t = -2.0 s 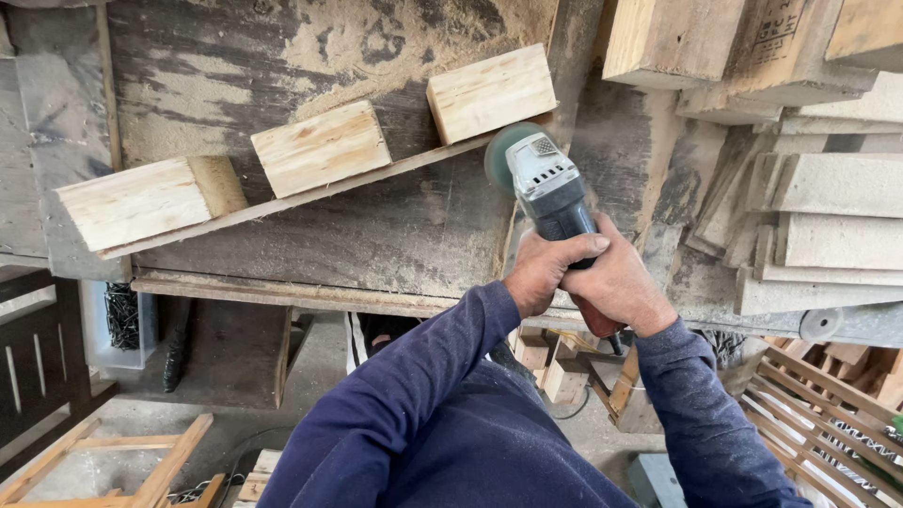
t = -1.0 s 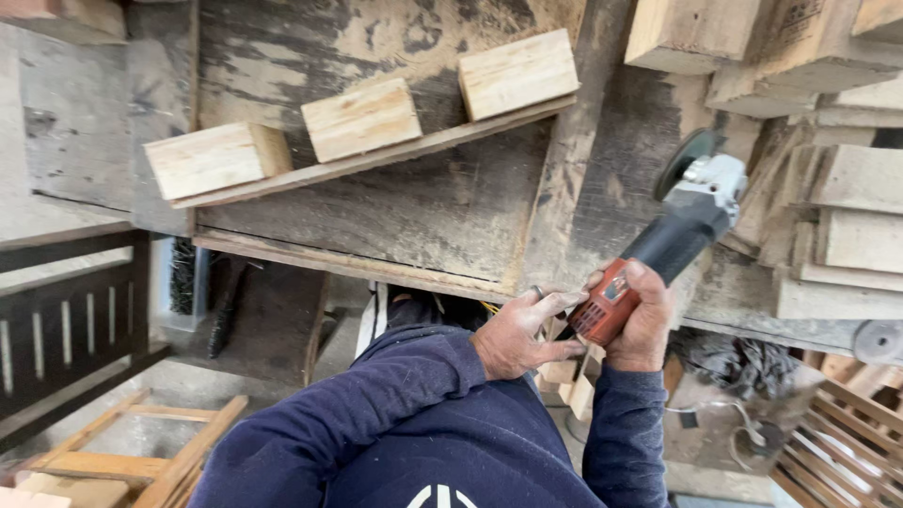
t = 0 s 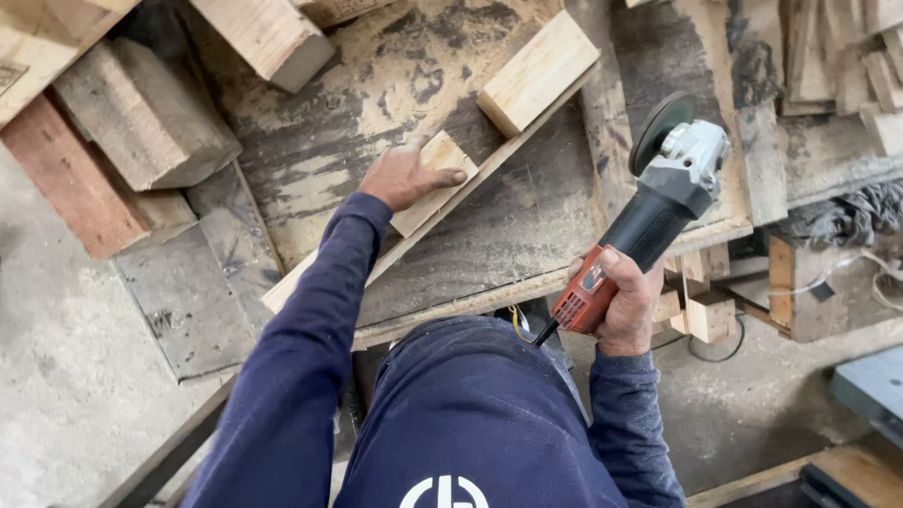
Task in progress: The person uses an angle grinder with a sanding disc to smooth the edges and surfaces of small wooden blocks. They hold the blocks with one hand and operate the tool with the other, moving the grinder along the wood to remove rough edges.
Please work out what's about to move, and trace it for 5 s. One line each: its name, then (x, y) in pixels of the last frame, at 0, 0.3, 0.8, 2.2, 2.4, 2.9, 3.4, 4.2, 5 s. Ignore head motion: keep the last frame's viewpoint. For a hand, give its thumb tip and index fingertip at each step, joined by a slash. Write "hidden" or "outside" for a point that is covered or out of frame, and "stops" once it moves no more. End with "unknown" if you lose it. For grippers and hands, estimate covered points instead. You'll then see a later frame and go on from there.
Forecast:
red and black angle grinder: (643, 227) (643, 241) (724, 346) (769, 428) (739, 443) (706, 469) (714, 486) (701, 452) (656, 416)
wooden slat with three attached blocks: (430, 186) (469, 224) (518, 262) (584, 227) (584, 227) (584, 227) (584, 227) (586, 220) (608, 232)
left hand: (457, 175)/(420, 128) (494, 258)/(478, 174) (522, 297)/(527, 209) (711, 495)/(716, 431) (661, 487)/(671, 404) (621, 489)/(620, 440) (664, 472)/(689, 401) (594, 323)/(672, 283) (593, 442)/(636, 418)
right hand: (609, 255)/(607, 243) (610, 270)/(611, 252) (684, 365)/(684, 342) (744, 451)/(741, 419) (727, 459)/(720, 429) (704, 468)/(691, 447) (725, 492)/(712, 459) (696, 454)/(683, 427) (654, 414)/(646, 398)

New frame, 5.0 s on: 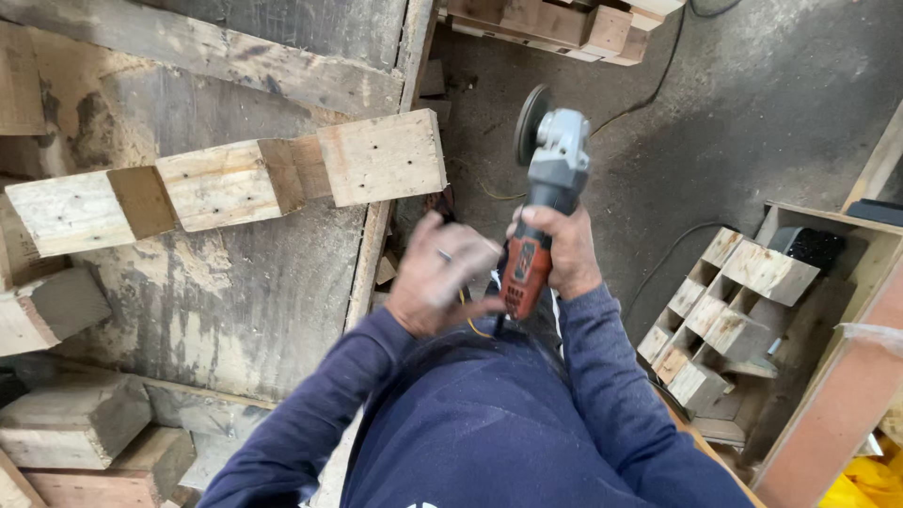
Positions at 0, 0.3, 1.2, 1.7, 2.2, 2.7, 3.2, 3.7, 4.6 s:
red and black angle grinder: (546, 206) (508, 238) (503, 226) (502, 222) (500, 207) (500, 202) (500, 185) (504, 199) (501, 190)
left hand: (500, 300)/(494, 247) (386, 87)/(369, 112) (382, 92)/(383, 124) (380, 93)/(382, 119) (382, 94)/(385, 126) (383, 93)/(383, 118) stops
right hand: (533, 212)/(529, 200) (494, 250)/(495, 223) (490, 236)/(487, 229) (491, 228)/(490, 223) (493, 218)/(490, 217) (489, 208)/(486, 210) (492, 196)/(488, 190) (494, 218)/(490, 210) (490, 199)/(488, 191)

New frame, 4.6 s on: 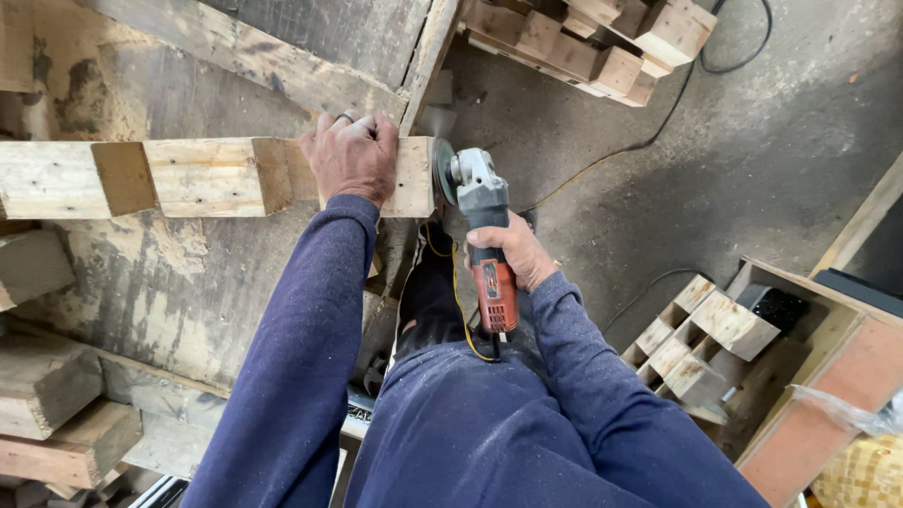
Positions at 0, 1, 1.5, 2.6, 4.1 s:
red and black angle grinder: (487, 226) (483, 224) (484, 251) (488, 256) (490, 266)
right hand: (475, 233)/(474, 223) (470, 234)/(472, 220) (473, 265)/(470, 249) (472, 270)/(473, 250) (482, 276)/(477, 270)

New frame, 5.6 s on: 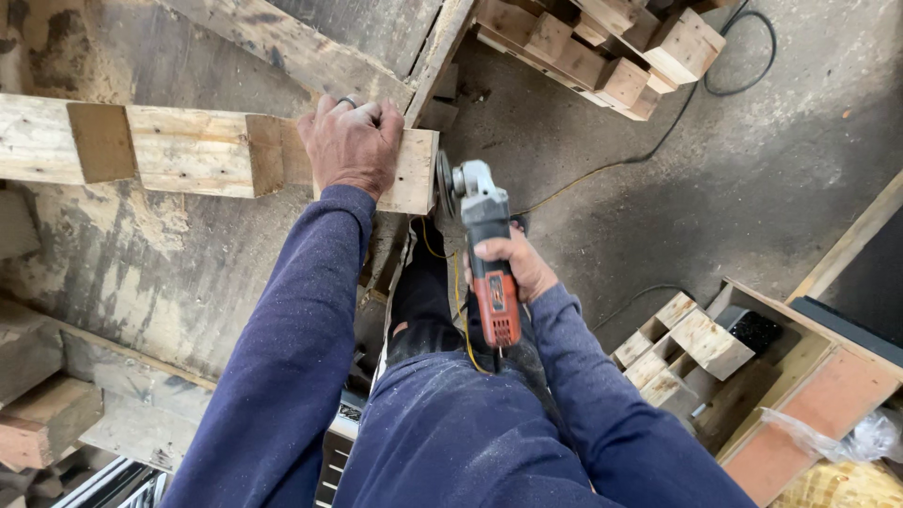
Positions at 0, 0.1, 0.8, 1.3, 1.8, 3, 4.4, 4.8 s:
red and black angle grinder: (490, 240) (487, 221) (487, 241) (483, 238) (481, 248) (483, 230) (487, 240) (489, 229)
right hand: (479, 246)/(472, 243) (481, 228)/(473, 223) (475, 254)/(476, 237) (468, 254)/(467, 234) (466, 263)/(471, 247) (475, 240)/(471, 231) (483, 249)/(475, 244) (485, 236)/(477, 231)

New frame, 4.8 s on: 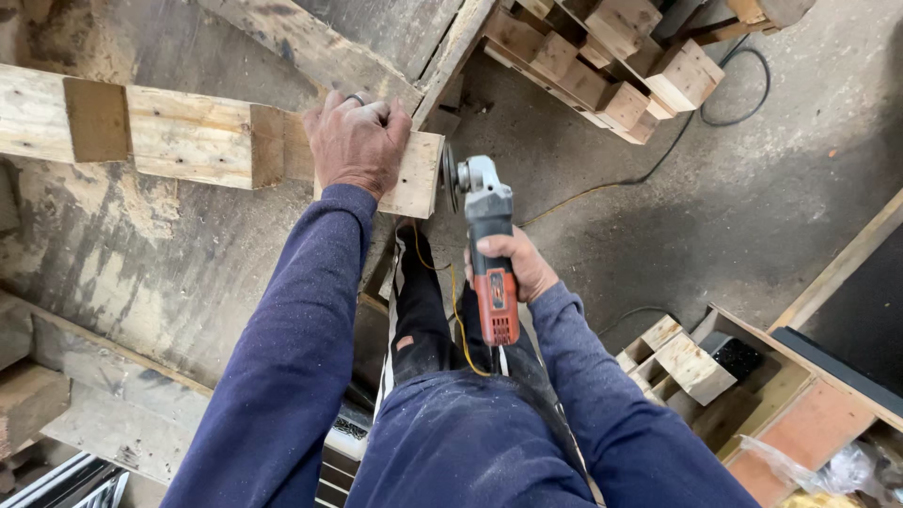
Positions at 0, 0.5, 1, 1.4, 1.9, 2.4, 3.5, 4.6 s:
red and black angle grinder: (490, 237) (488, 260) (481, 266) (492, 266) (494, 206) (394, 188) (428, 224) (551, 276)
wooden slat with three attached blocks: (195, 137) (194, 130) (192, 136) (196, 136) (189, 137) (189, 137) (209, 208) (163, 101)
left hand: (400, 98)/(392, 124) (401, 96)/(393, 122) (397, 97)/(388, 130) (391, 99)/(379, 112) (437, 336)/(423, 267) (361, 319)/(342, 266) (272, 215)/(171, 167) (213, 62)/(111, 94)
right hand: (486, 243)/(477, 238) (480, 267)/(471, 261) (472, 279)/(469, 261) (483, 273)/(473, 255) (497, 208)/(486, 188) (389, 188)/(386, 172) (413, 238)/(415, 200) (544, 282)/(532, 262)

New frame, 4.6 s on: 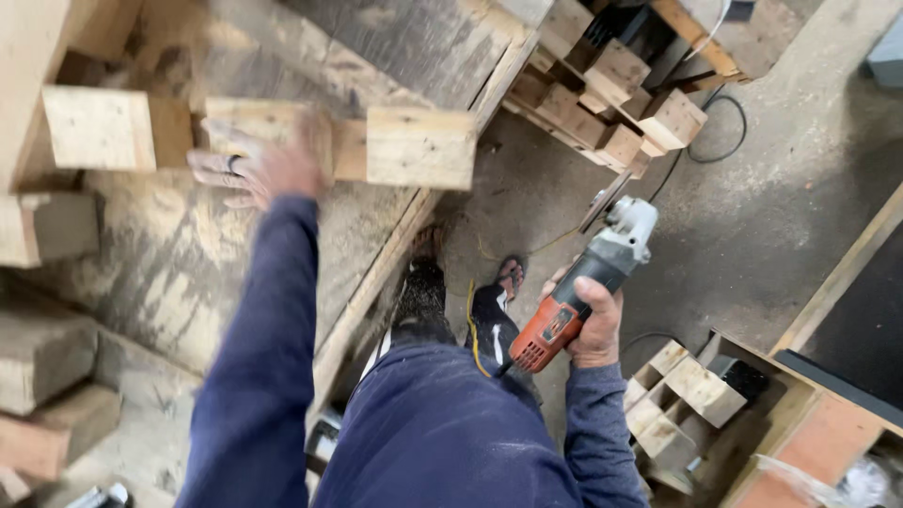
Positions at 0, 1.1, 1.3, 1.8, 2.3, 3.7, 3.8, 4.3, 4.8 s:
red and black angle grinder: (588, 279) (564, 249) (566, 256) (518, 283) (522, 281) (511, 272) stops
wooden slat with three attached blocks: (265, 137) (283, 154) (283, 154) (283, 154) (283, 154) (278, 155) (278, 154) (274, 161) (271, 152)
left hand: (301, 107)/(211, 133) (485, 341)/(518, 314) (486, 339)/(516, 321) (477, 282)/(464, 266) unknown
right hand: (584, 284)/(570, 269) (557, 249)/(539, 246) (559, 254)/(539, 252) (507, 282)/(507, 269) (503, 289)/(497, 276) (499, 277)/(495, 270) (498, 277)/(495, 269) (498, 273)/(498, 271) (503, 279)/(498, 271)

